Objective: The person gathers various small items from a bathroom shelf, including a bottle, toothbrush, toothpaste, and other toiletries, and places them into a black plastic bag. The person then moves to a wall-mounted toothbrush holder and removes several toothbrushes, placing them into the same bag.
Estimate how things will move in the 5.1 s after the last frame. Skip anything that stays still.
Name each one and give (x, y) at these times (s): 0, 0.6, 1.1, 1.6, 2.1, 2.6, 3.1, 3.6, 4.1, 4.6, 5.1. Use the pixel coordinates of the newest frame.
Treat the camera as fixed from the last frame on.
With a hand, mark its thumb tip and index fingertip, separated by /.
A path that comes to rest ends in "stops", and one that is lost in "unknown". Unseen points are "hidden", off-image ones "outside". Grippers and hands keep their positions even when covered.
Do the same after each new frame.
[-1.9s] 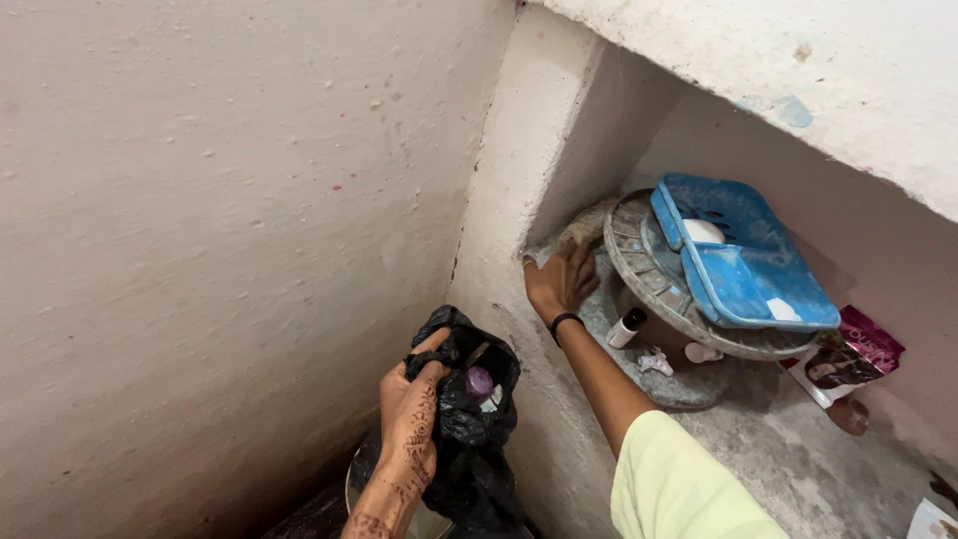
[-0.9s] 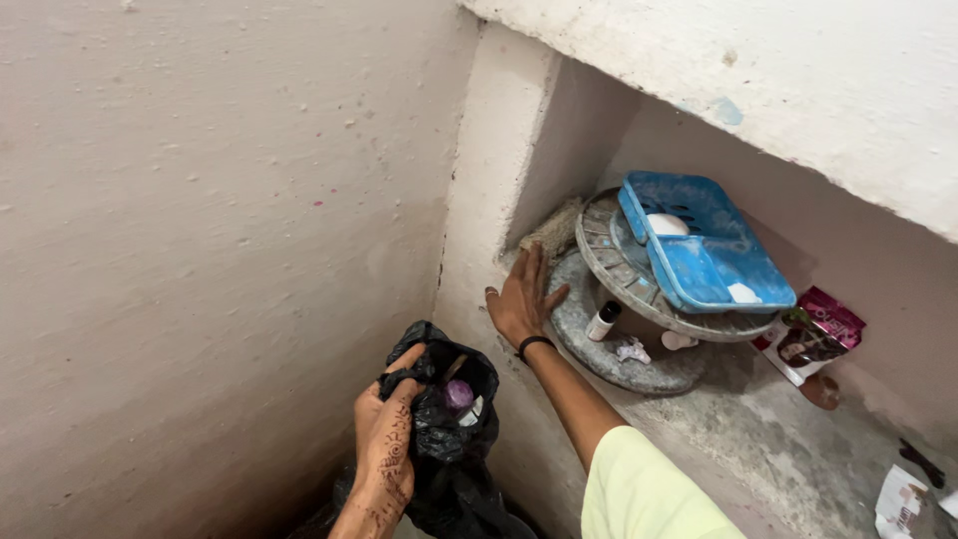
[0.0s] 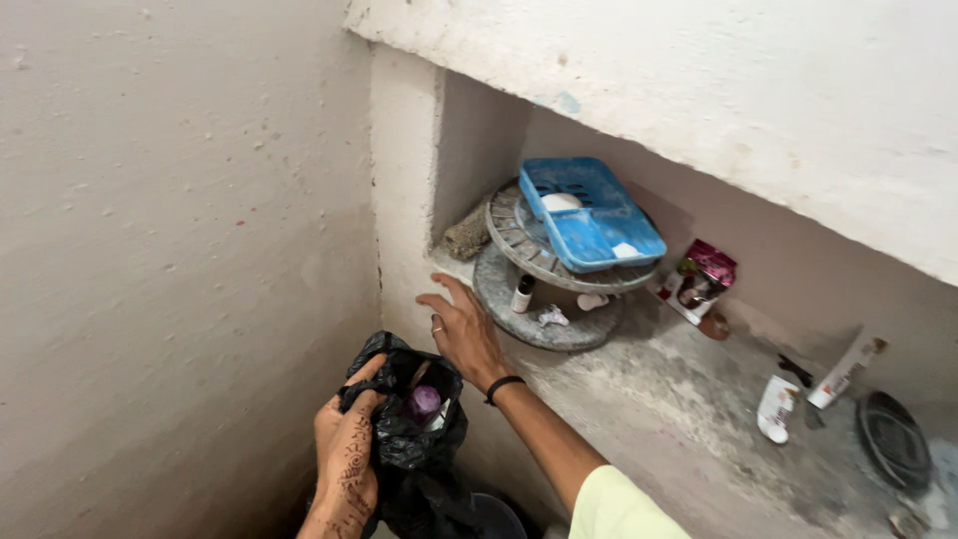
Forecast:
black plastic bag: (416, 430) (439, 481) (469, 481) (487, 457) (488, 452) (504, 459) (516, 464) (537, 475) (556, 476) (537, 499) (534, 517)
crumpled white wrapper: (552, 316) (552, 316) (552, 316) (552, 316) (551, 312) (579, 305) (593, 321) (587, 324) (580, 366) (555, 415) (540, 431)
left hand: (379, 393)/(387, 359) (408, 424)/(414, 385) (436, 420)/(443, 381) (453, 414)/(455, 380) (453, 408)/(455, 378) (467, 409)/(469, 377) (481, 412)/(481, 383) (515, 403)/(501, 387) (541, 392)/(530, 378) (515, 400)/(515, 392) (513, 415)/(510, 409)
right hand: (438, 321)/(422, 300) (531, 378)/(536, 350) (564, 348)/(564, 323) (541, 333)/(532, 299) (550, 315)/(543, 306) (571, 322)/(570, 307) (592, 317)/(576, 315) (584, 319)/(571, 308) (573, 344)/(554, 334) (544, 374)/(526, 363) (530, 388)/(512, 372)

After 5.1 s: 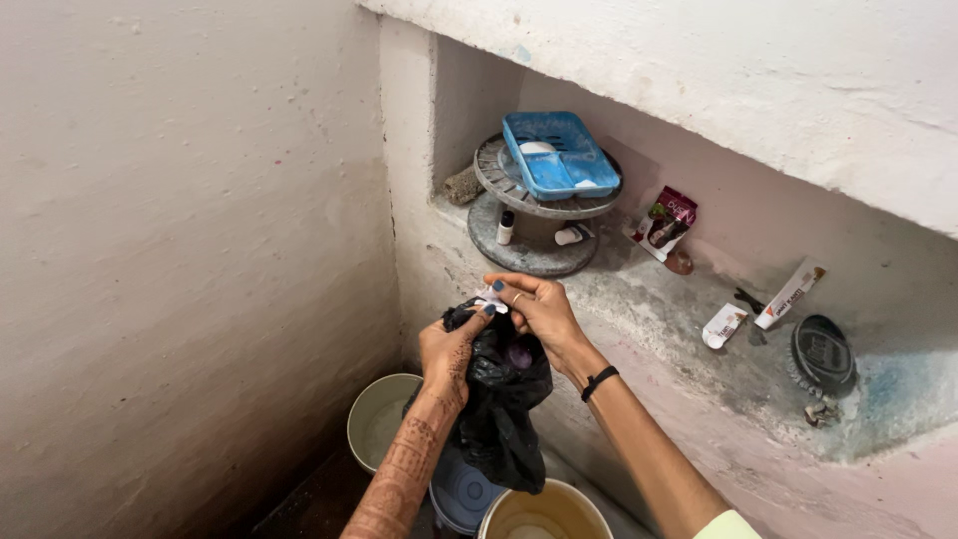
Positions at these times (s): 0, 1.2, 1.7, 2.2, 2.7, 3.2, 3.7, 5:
black plastic bag: (500, 392) (466, 387) (481, 389) (470, 381) (472, 380) (477, 378) (485, 387) (483, 389)
crumpled white wrapper: (491, 299) (444, 295) (458, 296) (497, 282) hidden hidden hidden hidden
left hand: (486, 313)/(485, 312) (443, 307)/(443, 303) (461, 302)/(461, 301) (451, 312)/(453, 293) (454, 311)/(457, 292) (469, 311)/(465, 296) (473, 319)/(473, 301) (469, 326)/(483, 306)
right hand: (499, 291)/(488, 281) (496, 297)/(490, 291) (468, 293)/(462, 286) (509, 285)/(509, 278) (497, 330)/(481, 322) (500, 334)/(487, 324) (509, 327)/(493, 314) (503, 316)/(503, 305)

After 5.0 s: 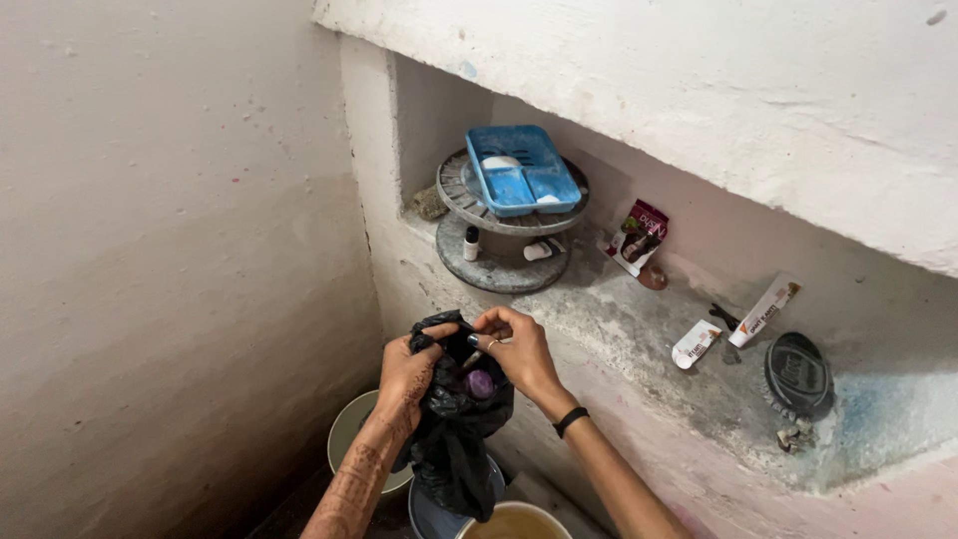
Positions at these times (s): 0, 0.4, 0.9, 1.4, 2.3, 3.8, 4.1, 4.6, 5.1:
small white and blue tube: (540, 250) (540, 250) (540, 250) (536, 254) (502, 291) (430, 340) stops
left hand: (441, 351)/(456, 330) (432, 355)/(444, 332) (425, 350)/(432, 327) (424, 353)/(432, 332) (442, 341)/(444, 337) (428, 339)/(427, 341) stops
right hand: (476, 340)/(477, 328) (519, 301)/(516, 292) (531, 294)/(532, 280) (509, 282)/(544, 245) (515, 298)/(514, 279) (469, 324)/(468, 315) (472, 342)/(454, 322) (462, 335)/(464, 314) (482, 329)/(475, 302)

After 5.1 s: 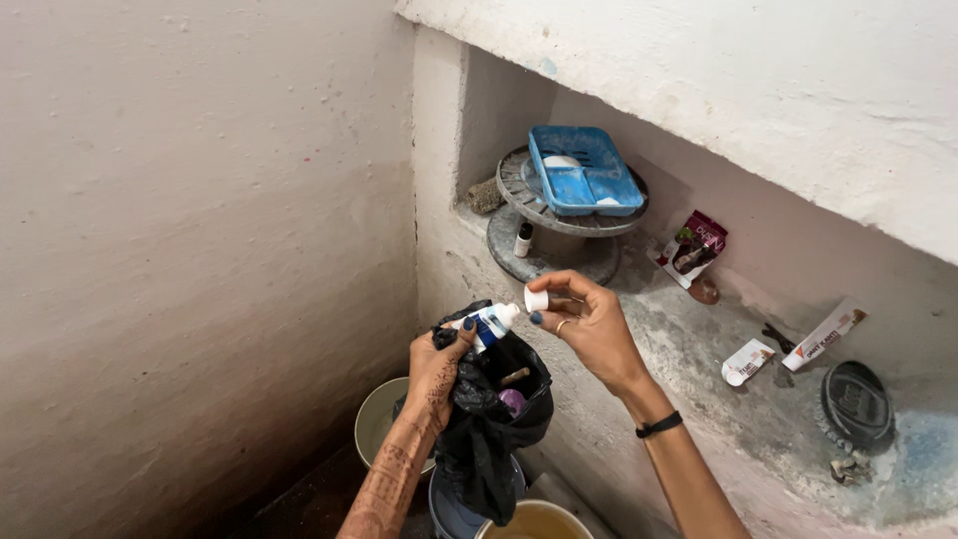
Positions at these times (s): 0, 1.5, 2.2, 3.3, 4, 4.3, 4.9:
small white and blue tube: (488, 325) (504, 319) (510, 318) (531, 297) (510, 308) (519, 308) (561, 293)
left hand: (473, 323)/(479, 330) (487, 318)/(490, 319) (493, 318)/(494, 320) (477, 307)/(484, 314) (497, 314)/(501, 320) (505, 312)/(502, 317) (460, 297)/(490, 307)
right hand: (536, 319)/(531, 292) (552, 304)/(540, 279) (540, 315)/(533, 287) (561, 303)/(554, 284) (533, 326)/(534, 288) (524, 321)/(527, 294) (570, 300)/(574, 287)

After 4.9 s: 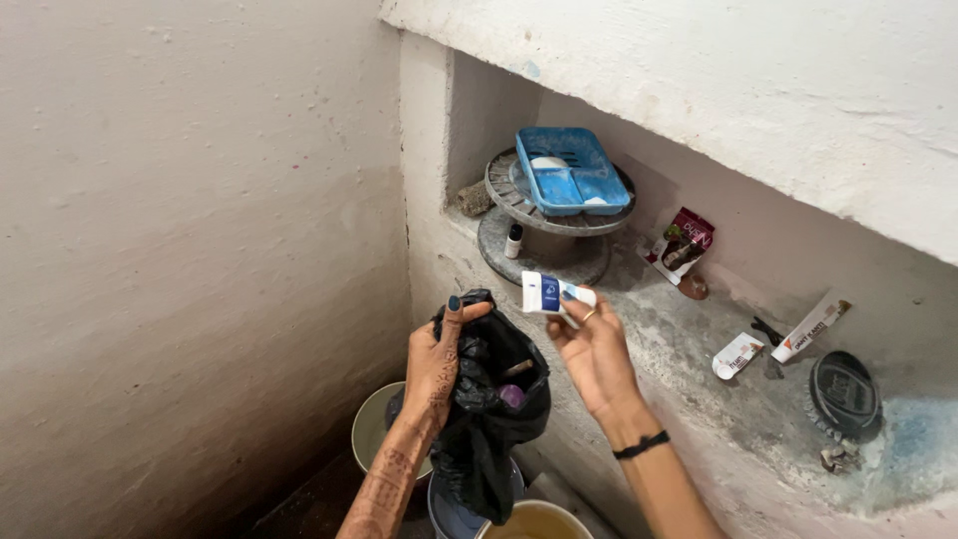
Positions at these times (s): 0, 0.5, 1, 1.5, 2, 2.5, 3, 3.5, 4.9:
black plastic bag: (485, 409) (488, 402) (486, 411) (488, 415) (492, 416) (489, 417) (486, 421) (484, 411) (495, 379)
small white and blue tube: (555, 295) (525, 329) (506, 342) (507, 354) (505, 359) (490, 363) hidden hidden hidden
left hand: (456, 301)/(486, 310) (448, 316)/(466, 309) (466, 363)/(470, 318) (474, 358)/(477, 311) (482, 360)/(484, 315) (477, 359)/(483, 317) (470, 356)/(478, 322) (472, 354)/(481, 323) (475, 321)/(482, 300)
right hand: (564, 302)/(568, 289) (529, 329)/(555, 311) (512, 341)/(537, 327) (504, 362)/(526, 344) (500, 368)/(514, 351) (506, 374)/(500, 355) (508, 365)/(502, 354) (515, 356)/(520, 347) (547, 219)/(552, 206)

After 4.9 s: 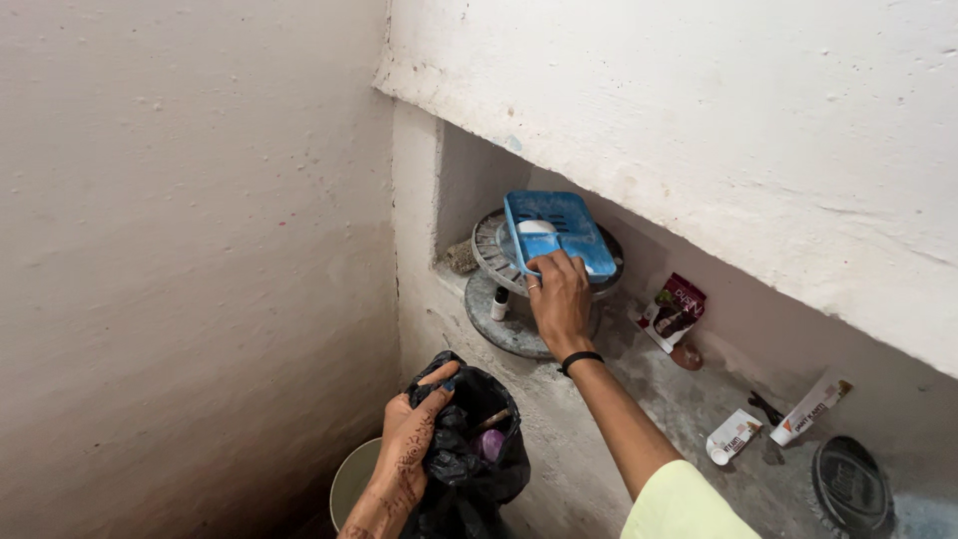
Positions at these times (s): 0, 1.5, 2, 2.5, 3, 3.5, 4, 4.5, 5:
black plastic bag: (470, 452) (474, 460) (467, 464) (468, 474) (466, 475) (462, 483) (442, 520) (446, 536) outside
blue plastic soap dish: (557, 234) (608, 240) (557, 234) (541, 234) stops
left hand: (450, 389)/(458, 364) (450, 394)/(460, 370) (448, 392)/(458, 370) (438, 394)/(445, 370) (444, 400)/(452, 376) (436, 414)/(446, 387) (417, 433)/(425, 403) (427, 443)/(436, 409) (476, 452)/(487, 420)
right hand: (528, 279)/(533, 265) (607, 273)/(609, 268) (563, 272)/(566, 262) (567, 278)/(554, 268) (571, 290)/(566, 272) (572, 309)/(566, 293) (558, 348)/(544, 332) (488, 405)/(493, 392) (528, 453)/(529, 447)

